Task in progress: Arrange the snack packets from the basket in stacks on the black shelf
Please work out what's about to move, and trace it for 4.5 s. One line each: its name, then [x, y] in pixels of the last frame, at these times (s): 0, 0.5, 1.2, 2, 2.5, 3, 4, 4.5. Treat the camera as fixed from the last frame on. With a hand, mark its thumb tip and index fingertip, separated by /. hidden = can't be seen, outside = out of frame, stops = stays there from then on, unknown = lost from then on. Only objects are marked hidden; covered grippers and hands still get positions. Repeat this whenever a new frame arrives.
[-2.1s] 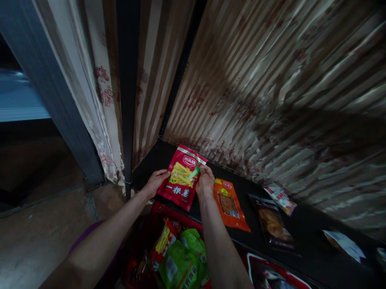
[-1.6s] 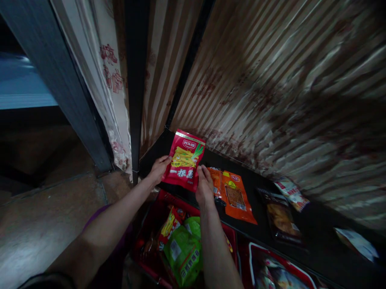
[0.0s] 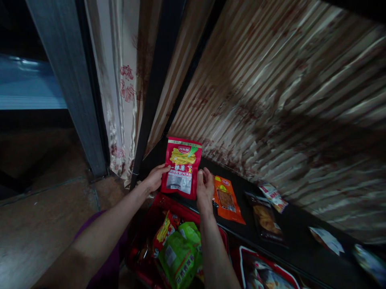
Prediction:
red snack packet with yellow sticks picture: [182, 167] [187, 174] [188, 171] [187, 161] [187, 161] [184, 161] [192, 156] [180, 152]
left hand: [173, 167]/[173, 165] [178, 169]/[180, 173] [178, 167]/[178, 169] [177, 166]/[178, 166] [180, 173]/[180, 166] [178, 172]/[177, 165] [180, 173]/[183, 165] [168, 163]/[170, 157]
right hand: [200, 172]/[203, 169] [204, 165]/[205, 165] [202, 167]/[201, 167] [196, 171]/[197, 168] [191, 177]/[192, 175] [188, 179]/[195, 173] [190, 167]/[187, 165] [185, 158]/[184, 160]

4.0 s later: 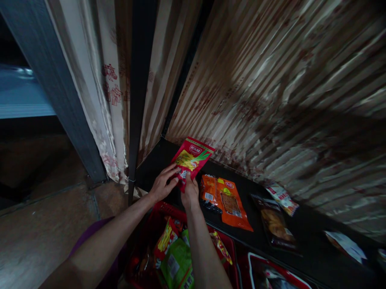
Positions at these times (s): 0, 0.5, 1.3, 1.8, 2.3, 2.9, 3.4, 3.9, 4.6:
red snack packet with yellow sticks picture: [191, 160] [179, 155] [172, 148] [172, 147] [171, 147] [172, 147] [170, 149] stops
red snack packet with yellow sticks picture: [166, 239] [166, 239] [166, 239] [166, 239] [166, 239] [166, 239] [166, 239] [165, 236] [200, 276]
green snack packet: [179, 266] [179, 266] [179, 266] [179, 266] [179, 266] [179, 266] [183, 266] [187, 267] outside
left hand: [178, 179]/[181, 169] [166, 167]/[167, 160] [164, 164]/[167, 157] [164, 165]/[167, 159] [163, 165]/[167, 159] [164, 165]/[167, 161] [182, 192]/[186, 193] [166, 246]/[163, 251] [219, 281]/[211, 268]
right hand: [189, 171]/[186, 169] [183, 161]/[183, 163] [177, 152]/[176, 155] unknown

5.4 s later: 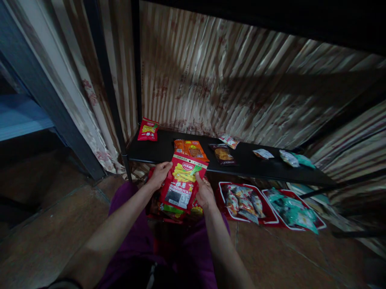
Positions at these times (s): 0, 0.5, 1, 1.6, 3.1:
red snack packet with yellow sticks picture: [183, 182] [186, 182] [187, 182] [185, 182] [176, 168]
left hand: [174, 163]/[175, 166] [175, 171]/[174, 173] [175, 175]/[173, 181] [174, 178]/[173, 181] [168, 173]/[168, 177]
right hand: [195, 172]/[193, 172] [197, 172]/[196, 174] [197, 171]/[195, 172] [196, 170]/[195, 171] [184, 187]/[184, 177]

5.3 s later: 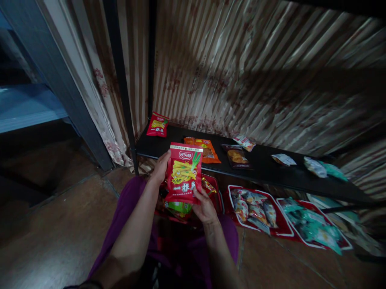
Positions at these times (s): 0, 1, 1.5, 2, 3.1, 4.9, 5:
red snack packet with yellow sticks picture: [184, 173] [185, 154] [182, 144] [178, 142] [167, 130] [159, 124] [159, 124]
left hand: [171, 152]/[175, 153] [178, 150]/[180, 153] [170, 148]/[172, 151] [166, 145]/[164, 148] [157, 137]/[157, 140] [152, 137]/[151, 132] [152, 138]/[152, 132]
right hand: [194, 188]/[195, 184] [199, 140]/[200, 143] [195, 132]/[196, 134] [190, 129]/[190, 131] [171, 146]/[175, 147] [164, 134]/[164, 134] [164, 135]/[165, 135]

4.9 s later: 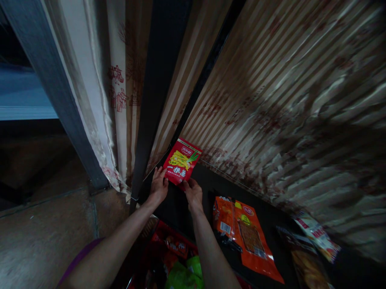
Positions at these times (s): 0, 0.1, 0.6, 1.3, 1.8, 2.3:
left hand: [165, 179]/[167, 169] [166, 180]/[168, 170] [167, 182]/[170, 171] [169, 184]/[171, 171] stops
right hand: [185, 180]/[185, 178] [185, 181]/[185, 179] [186, 178]/[191, 171] [178, 162]/[182, 154] [170, 156]/[177, 150] [173, 157]/[177, 150]

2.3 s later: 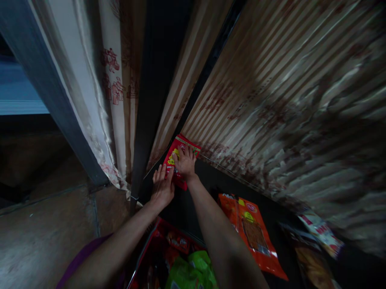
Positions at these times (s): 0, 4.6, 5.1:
green snack packet: [190, 274] [193, 287] outside
left hand: [170, 184]/[173, 169] outside outside
right hand: [174, 154]/[178, 147] outside outside

